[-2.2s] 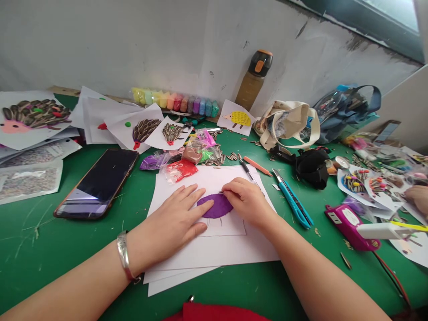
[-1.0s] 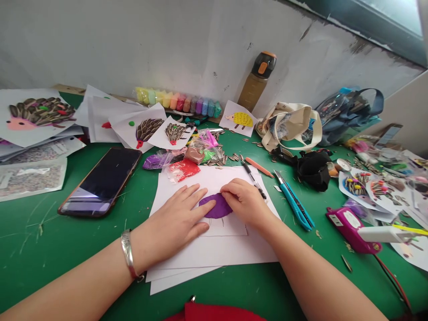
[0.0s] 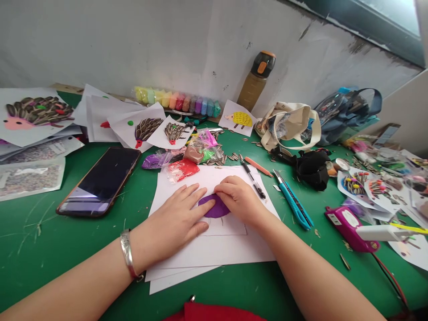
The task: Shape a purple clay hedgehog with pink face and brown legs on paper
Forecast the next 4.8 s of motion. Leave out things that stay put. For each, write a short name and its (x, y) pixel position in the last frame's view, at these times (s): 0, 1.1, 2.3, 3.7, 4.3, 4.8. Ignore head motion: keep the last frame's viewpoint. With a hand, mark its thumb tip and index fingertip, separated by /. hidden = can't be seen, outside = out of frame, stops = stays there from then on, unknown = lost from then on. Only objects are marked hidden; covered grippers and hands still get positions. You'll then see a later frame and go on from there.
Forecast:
sunflower seed: hidden (224, 192) (233, 193) (235, 196) hidden hidden
right hand: (219, 191)/(212, 194) (230, 191)/(224, 194) (239, 193)/(233, 197) (238, 195)/(235, 202) (237, 200)/(240, 206) (232, 203)/(243, 207)

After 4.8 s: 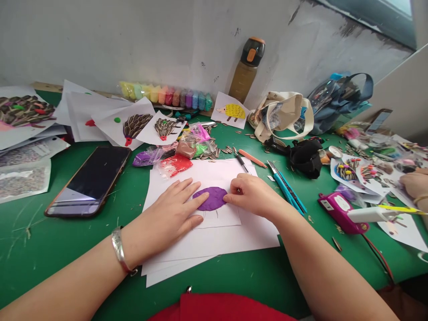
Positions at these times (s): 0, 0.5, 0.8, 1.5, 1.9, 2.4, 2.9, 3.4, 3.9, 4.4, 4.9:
right hand: (226, 196)/(237, 199) (223, 200)/(237, 200) (219, 201)/(237, 199) (210, 202)/(231, 199) (210, 204)/(229, 196) (205, 203)/(226, 195) (202, 201)/(226, 195) (216, 186)/(231, 199) (216, 208)/(200, 208) (214, 213)/(199, 210) (214, 214)/(198, 209)

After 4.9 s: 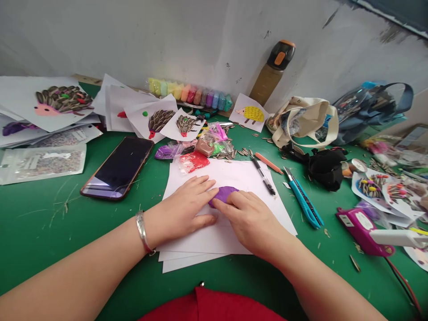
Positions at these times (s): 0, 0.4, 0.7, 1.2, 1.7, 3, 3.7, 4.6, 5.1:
left hand: (217, 220)/(221, 191) (216, 219)/(220, 190) (215, 219)/(220, 191) (215, 219)/(220, 190) (214, 207)/(214, 184) (213, 211)/(221, 193) stops
right hand: (229, 212)/(213, 205) (229, 213)/(214, 207) (234, 211)/(216, 208) (233, 214)/(219, 214) (249, 189)/(241, 186) (239, 197)/(224, 184) (249, 196)/(231, 187) stops

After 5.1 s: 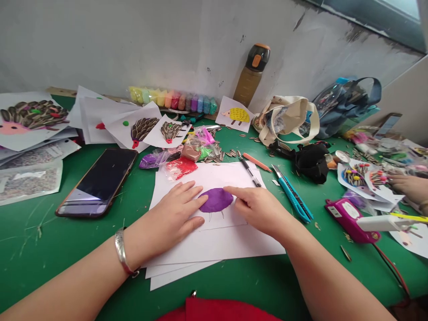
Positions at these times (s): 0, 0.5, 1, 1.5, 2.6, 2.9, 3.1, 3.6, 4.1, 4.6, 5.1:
left hand: (202, 218)/(209, 198) (204, 219)/(210, 199) (208, 218)/(210, 197) (207, 219)/(210, 196) (199, 198)/(202, 189) (200, 198)/(203, 189) (201, 201)/(203, 190) (202, 213)/(207, 196) stops
right hand: (239, 200)/(223, 191) (232, 214)/(213, 205) (235, 222)/(212, 208) (225, 227)/(204, 204) (220, 221)/(200, 196) (218, 219)/(199, 197) (219, 220)/(200, 199) (243, 221)/(224, 196) (239, 213)/(220, 189) (242, 208)/(222, 188) (252, 209)/(231, 191)

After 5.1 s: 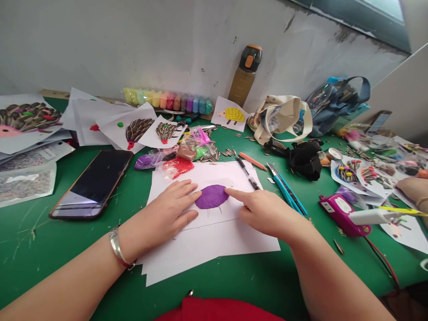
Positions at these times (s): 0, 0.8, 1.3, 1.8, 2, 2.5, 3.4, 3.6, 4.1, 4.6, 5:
right hand: (247, 207)/(227, 190) (249, 205)/(228, 192) (249, 204)/(228, 192) (249, 204)/(227, 195) (247, 205)/(225, 198) (244, 207)/(222, 197) (235, 208)/(215, 190) (232, 208)/(213, 192) (229, 206)/(214, 189) (232, 198)/(216, 183) (232, 201)/(213, 189)

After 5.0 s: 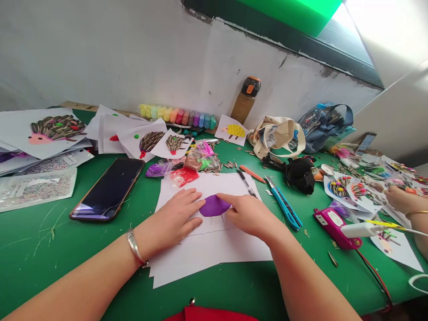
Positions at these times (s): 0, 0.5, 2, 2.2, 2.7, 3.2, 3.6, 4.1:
sunflower seed: hidden hidden (229, 202) (229, 200) (212, 215) (210, 218) (206, 220) (205, 217)
right hand: (234, 210)/(217, 197) (236, 216)/(218, 206) (233, 204)/(223, 203) (233, 201)/(228, 203) (218, 212)/(215, 219) (217, 216)/(214, 224) (212, 219)/(214, 226) (212, 217)/(213, 225)

